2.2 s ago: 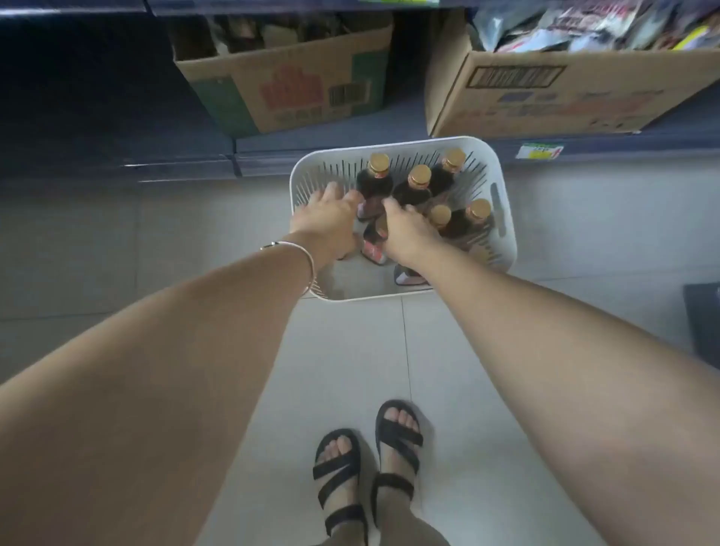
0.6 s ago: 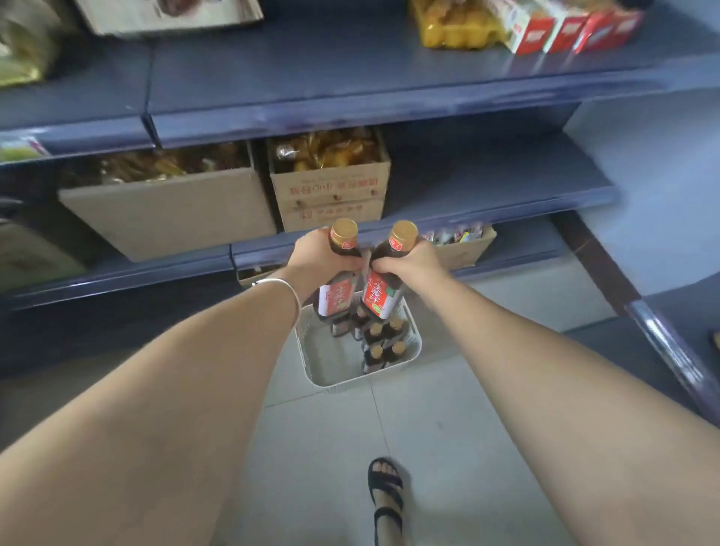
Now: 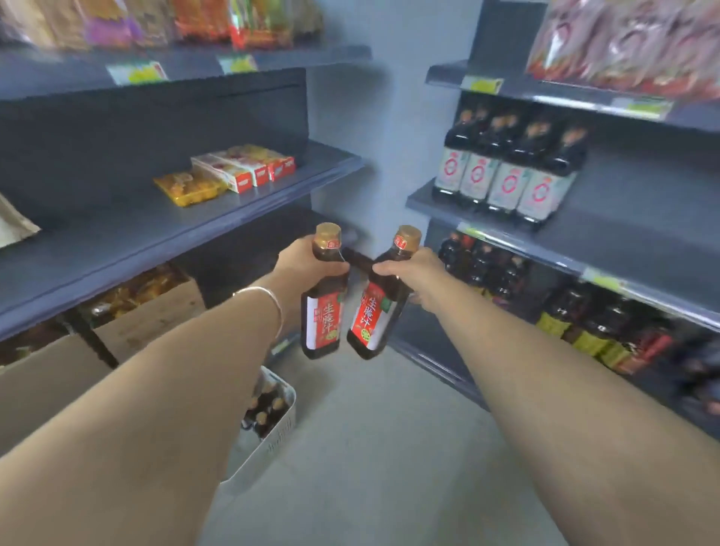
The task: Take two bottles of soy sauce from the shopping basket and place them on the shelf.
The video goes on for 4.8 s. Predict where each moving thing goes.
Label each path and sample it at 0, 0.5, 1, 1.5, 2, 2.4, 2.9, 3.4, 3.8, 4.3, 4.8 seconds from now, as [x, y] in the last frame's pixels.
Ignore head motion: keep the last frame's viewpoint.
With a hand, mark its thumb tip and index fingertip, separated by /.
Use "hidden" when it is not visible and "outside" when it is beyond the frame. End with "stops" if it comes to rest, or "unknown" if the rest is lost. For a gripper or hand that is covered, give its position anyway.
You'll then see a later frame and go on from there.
red-label soy sauce bottle: [324, 295] [661, 279] [711, 223] [672, 200] [669, 199] [656, 203] [649, 192] [641, 188] [640, 188] [649, 187] [649, 187]
red-label soy sauce bottle: [381, 296] [714, 306] outside [714, 212] [699, 214] [685, 222] [678, 207] [672, 198] [673, 199] [683, 196] [683, 196]
left hand: [356, 263]/[339, 250] [686, 254]/[657, 240] outside/[711, 195] [683, 197]/[671, 187] [675, 192]/[663, 184] [638, 222]/[630, 212] [635, 207]/[632, 197] [624, 208]/[620, 202] [624, 206]/[620, 199] [621, 213]/[616, 211] [509, 238]/[508, 237]
right hand: [376, 265]/[394, 261] [708, 265]/outside outside [699, 198]/[714, 194] [684, 205]/[702, 200] [655, 249]/[671, 243] [653, 233]/[668, 226] [650, 224]/[662, 218] [651, 224]/[662, 220] [659, 224]/[669, 223] [565, 249]/[560, 244]

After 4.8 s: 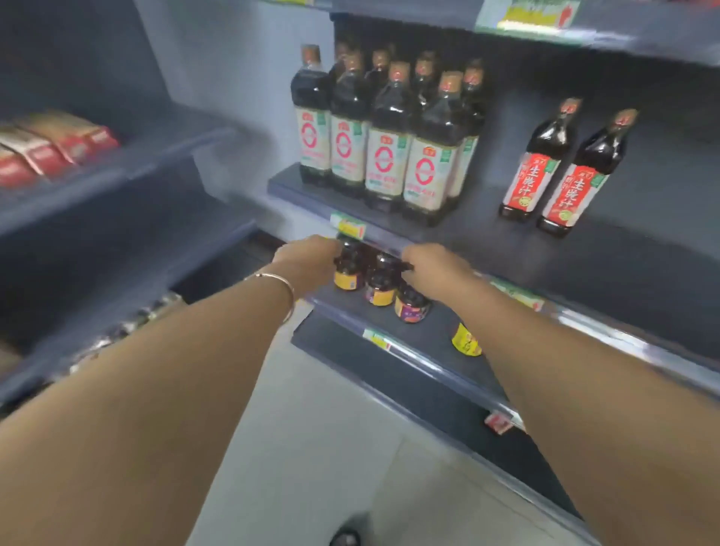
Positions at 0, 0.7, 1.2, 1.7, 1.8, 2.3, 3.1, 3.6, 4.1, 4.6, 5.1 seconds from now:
red-label soy sauce bottle: hidden [38, 495] [38, 495] [38, 495] [38, 495] [39, 487] outside outside [115, 393] [446, 352] [549, 237]
red-label soy sauce bottle: hidden [47, 483] [47, 483] [47, 483] [47, 483] [52, 480] outside outside [162, 405] [532, 389] [631, 254]
left hand: [328, 258]/[335, 252] outside outside [13, 505]/[14, 488] [19, 504]/[14, 486] [47, 481]/[28, 472] outside outside [149, 362]/[136, 336] [489, 300]/[465, 258] [601, 197]/[600, 161]
right hand: [410, 269]/[408, 259] outside outside [50, 474]/[43, 463] [51, 483]/[43, 464] [62, 489]/[58, 476] outside outside [180, 343]/[221, 336] [564, 302]/[593, 311] [656, 190]/[681, 199]

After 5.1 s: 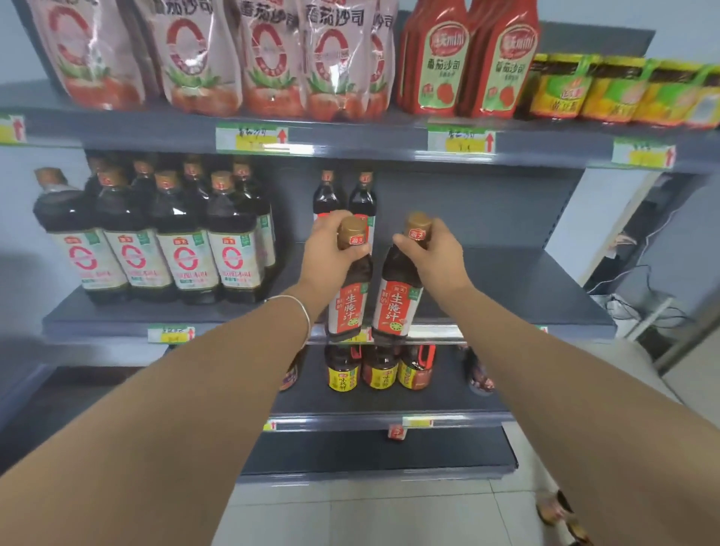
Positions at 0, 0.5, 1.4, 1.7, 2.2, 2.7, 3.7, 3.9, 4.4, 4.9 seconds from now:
red-label soy sauce bottle: [350, 284] [341, 250] [334, 243] [329, 233] [328, 232] [327, 231] hidden hidden hidden hidden
red-label soy sauce bottle: [401, 279] [381, 248] [372, 247] [368, 237] [365, 235] [364, 234] hidden hidden hidden hidden
left hand: [367, 248]/[357, 222] [350, 216]/[339, 197] [340, 253]/[327, 244] [334, 241]/[319, 229] [333, 240]/[320, 230] [332, 242]/[312, 220] outside outside unknown
right hand: [395, 235]/[411, 235] [374, 209]/[386, 207] [361, 267]/[379, 258] [359, 256]/[374, 250] [358, 254]/[371, 248] [356, 258]/[372, 250] [84, 485]/[75, 450] outside outside outside

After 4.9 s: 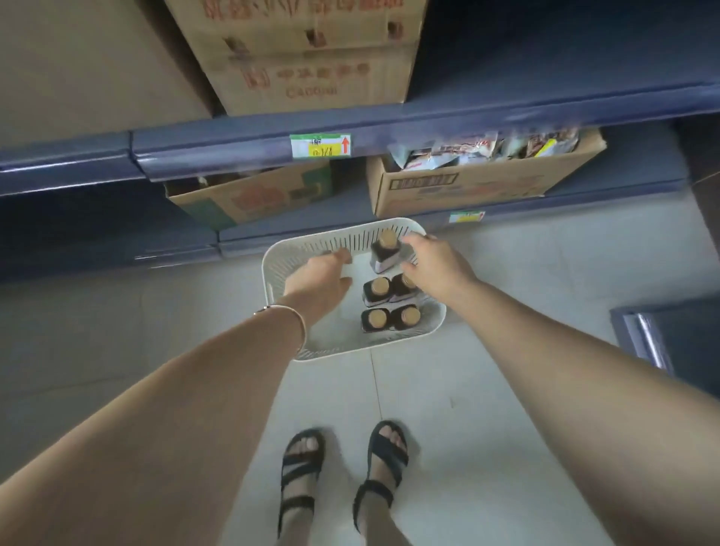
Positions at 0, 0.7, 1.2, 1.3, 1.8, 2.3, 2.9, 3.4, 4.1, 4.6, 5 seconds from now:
red-label soy sauce bottle: [377, 290] [373, 284] [345, 263] [345, 257] [419, 208] hidden hidden hidden hidden hidden hidden
red-label soy sauce bottle: [385, 251] [386, 248] [378, 257] [379, 253] [519, 205] hidden hidden hidden hidden hidden hidden
left hand: [346, 275]/[348, 258] [372, 285]/[371, 273] [349, 260]/[344, 247] [350, 253]/[345, 237] [456, 160]/[434, 113] unknown
right hand: [404, 261]/[400, 237] [379, 261]/[391, 227] [380, 249]/[393, 237] [381, 242]/[398, 228] [527, 129]/[576, 127] unknown

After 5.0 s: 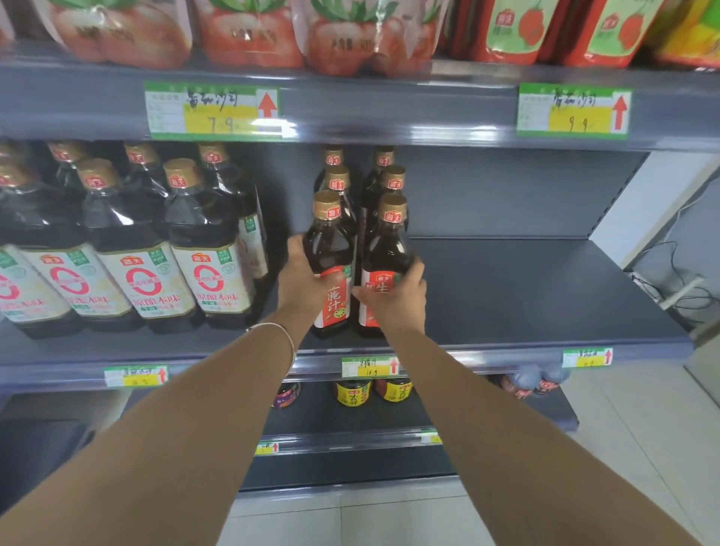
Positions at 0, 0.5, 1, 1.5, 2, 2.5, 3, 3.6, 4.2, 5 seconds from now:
red-label soy sauce bottle: [385, 268] [399, 265] [394, 262] [382, 260] stops
left hand: [344, 270]/[314, 238] [345, 274]/[328, 243] [344, 274]/[324, 234] [273, 367]/[274, 355] outside unknown
right hand: [353, 286]/[403, 257] [373, 282]/[409, 264] [365, 282]/[407, 261] [354, 351]/[356, 326] outside outside outside outside outside outside

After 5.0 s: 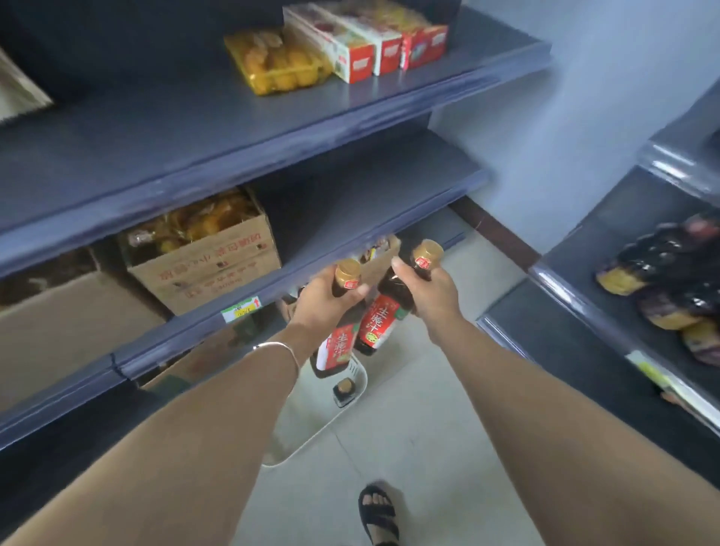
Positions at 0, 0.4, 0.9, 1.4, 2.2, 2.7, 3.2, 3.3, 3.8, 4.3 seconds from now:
red-label soy sauce bottle: [339, 321] [611, 362] outside hidden outside outside outside outside outside outside
red-label soy sauce bottle: [394, 302] [667, 369] outside hidden outside outside outside outside outside outside
left hand: [374, 283]/[361, 275] [698, 329]/[671, 306] outside unknown
right hand: [397, 258]/[405, 268] outside outside unknown

